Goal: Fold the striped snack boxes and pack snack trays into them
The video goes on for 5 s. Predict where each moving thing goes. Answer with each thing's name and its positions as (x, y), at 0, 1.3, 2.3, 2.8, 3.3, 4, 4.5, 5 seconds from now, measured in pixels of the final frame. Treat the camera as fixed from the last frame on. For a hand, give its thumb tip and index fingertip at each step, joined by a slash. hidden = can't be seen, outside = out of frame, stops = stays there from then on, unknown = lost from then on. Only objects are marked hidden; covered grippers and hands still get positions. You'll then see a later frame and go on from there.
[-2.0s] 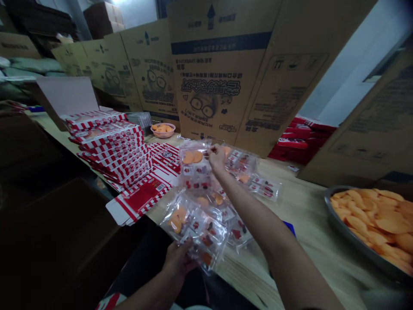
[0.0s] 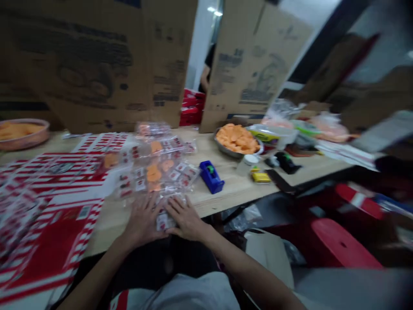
clear snack tray: (159, 219) (168, 203) (168, 209) (168, 209) (168, 209) (157, 216) stops
thin clear strip: hidden (272, 172) (201, 242) (193, 246) (204, 246) hidden hidden hidden
left hand: (167, 232)/(166, 201) (180, 213)/(172, 190) (192, 243)/(193, 256) (200, 262)/(201, 273) (206, 299)/(209, 291) (169, 235)/(162, 207) stops
right hand: (168, 235)/(166, 208) (267, 167)/(270, 171) (207, 230)/(208, 235) (196, 243)/(195, 244) (205, 222)/(206, 229) (183, 207)/(179, 211) (168, 214)/(169, 218) (166, 206)/(168, 207)

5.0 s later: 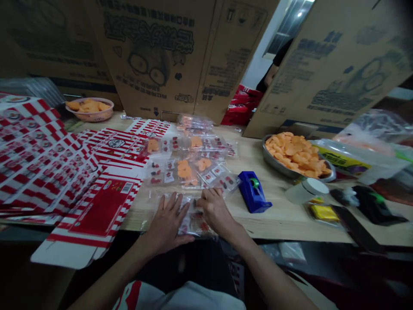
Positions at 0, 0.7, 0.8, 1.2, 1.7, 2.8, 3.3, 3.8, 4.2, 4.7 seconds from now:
left hand: (193, 238)/(190, 204) (198, 226)/(192, 199) (210, 220)/(204, 193) (223, 216)/(215, 190) (220, 212)/(213, 189) (189, 198)/(182, 179) (187, 197)/(178, 175) (179, 168)/(169, 153) (177, 163)/(168, 152) (170, 157)/(160, 150)
right hand: (196, 207)/(197, 209) (209, 191)/(208, 195) (221, 180)/(217, 184) (227, 175)/(224, 178) (199, 159)/(196, 165) (180, 152)/(177, 157) (173, 159)/(173, 164) (175, 139)/(174, 142) (173, 140)/(172, 142) (193, 127)/(189, 131)

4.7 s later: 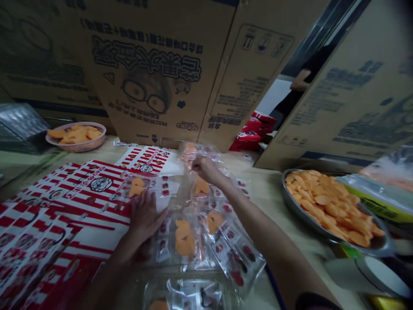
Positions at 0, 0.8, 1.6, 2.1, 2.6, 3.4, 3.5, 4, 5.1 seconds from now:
clear snack tray: (213, 188) (217, 189) (193, 184) (162, 183) stops
clear snack tray: hidden hidden (211, 189) (203, 191) (191, 189) (171, 191) stops
left hand: (166, 208)/(154, 194) (218, 194)/(211, 181) (199, 201)/(201, 184) (221, 218)/(214, 193) (210, 207)/(205, 195) (223, 250)/(218, 223) (222, 256)/(220, 228) (222, 286)/(229, 241) (225, 293)/(229, 241)
right hand: (196, 168)/(192, 171) (229, 180)/(225, 183) (233, 198)/(229, 204) unknown

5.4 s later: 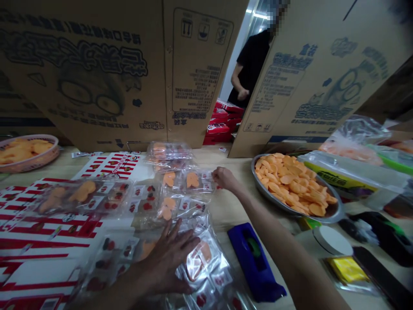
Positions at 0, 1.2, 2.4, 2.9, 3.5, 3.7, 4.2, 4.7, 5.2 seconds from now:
clear snack tray: (200, 181) (204, 180) (195, 201) (204, 196) stops
clear snack tray: (170, 152) (170, 152) (170, 152) (172, 152) (167, 170) (169, 185) (172, 193) (174, 205) (174, 205)
clear snack tray: hidden hidden hidden hidden (166, 151) (166, 151) (166, 151) (166, 151) (171, 159)
left hand: (189, 295)/(199, 241) (198, 198)/(200, 192) (190, 228)/(191, 224) (159, 153)/(162, 149) (155, 187)/(160, 184) (154, 208)/(162, 203) (156, 214)/(165, 209) (163, 185)/(160, 183) (164, 174)/(168, 171)
right hand: (215, 178)/(212, 180) (223, 170)/(219, 172) (192, 174)/(189, 177) (195, 173)/(191, 176) (184, 167)/(181, 171) (186, 178)/(184, 183) (187, 191)/(185, 196) (191, 177)/(187, 182) (195, 168)/(192, 171)

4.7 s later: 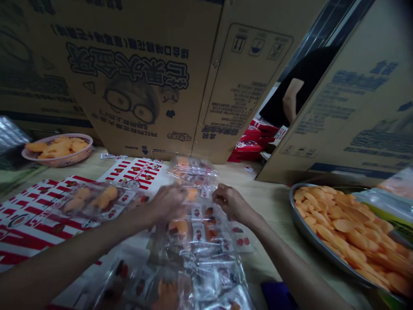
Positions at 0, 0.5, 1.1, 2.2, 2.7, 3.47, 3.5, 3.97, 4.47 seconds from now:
clear snack tray: (194, 165) (197, 175) (190, 212) (196, 230) hidden hidden hidden hidden hidden
clear snack tray: hidden hidden (194, 173) (196, 185) (192, 212) (197, 216) (196, 215) (196, 221) (196, 221)
left hand: (187, 205)/(183, 202) (188, 190)/(192, 188) (181, 242)/(188, 234) (184, 199)/(193, 188) (182, 239)/(194, 224) (189, 242)/(196, 228) (189, 242)/(196, 227) (181, 181)/(187, 176) unknown
right hand: (219, 201)/(214, 207) (226, 191)/(222, 195) (212, 216)/(210, 223) (229, 190)/(225, 194) (215, 221)/(212, 228) (205, 171)/(200, 174) (203, 171)/(199, 174) (201, 170)/(198, 172) (214, 158)/(211, 159)

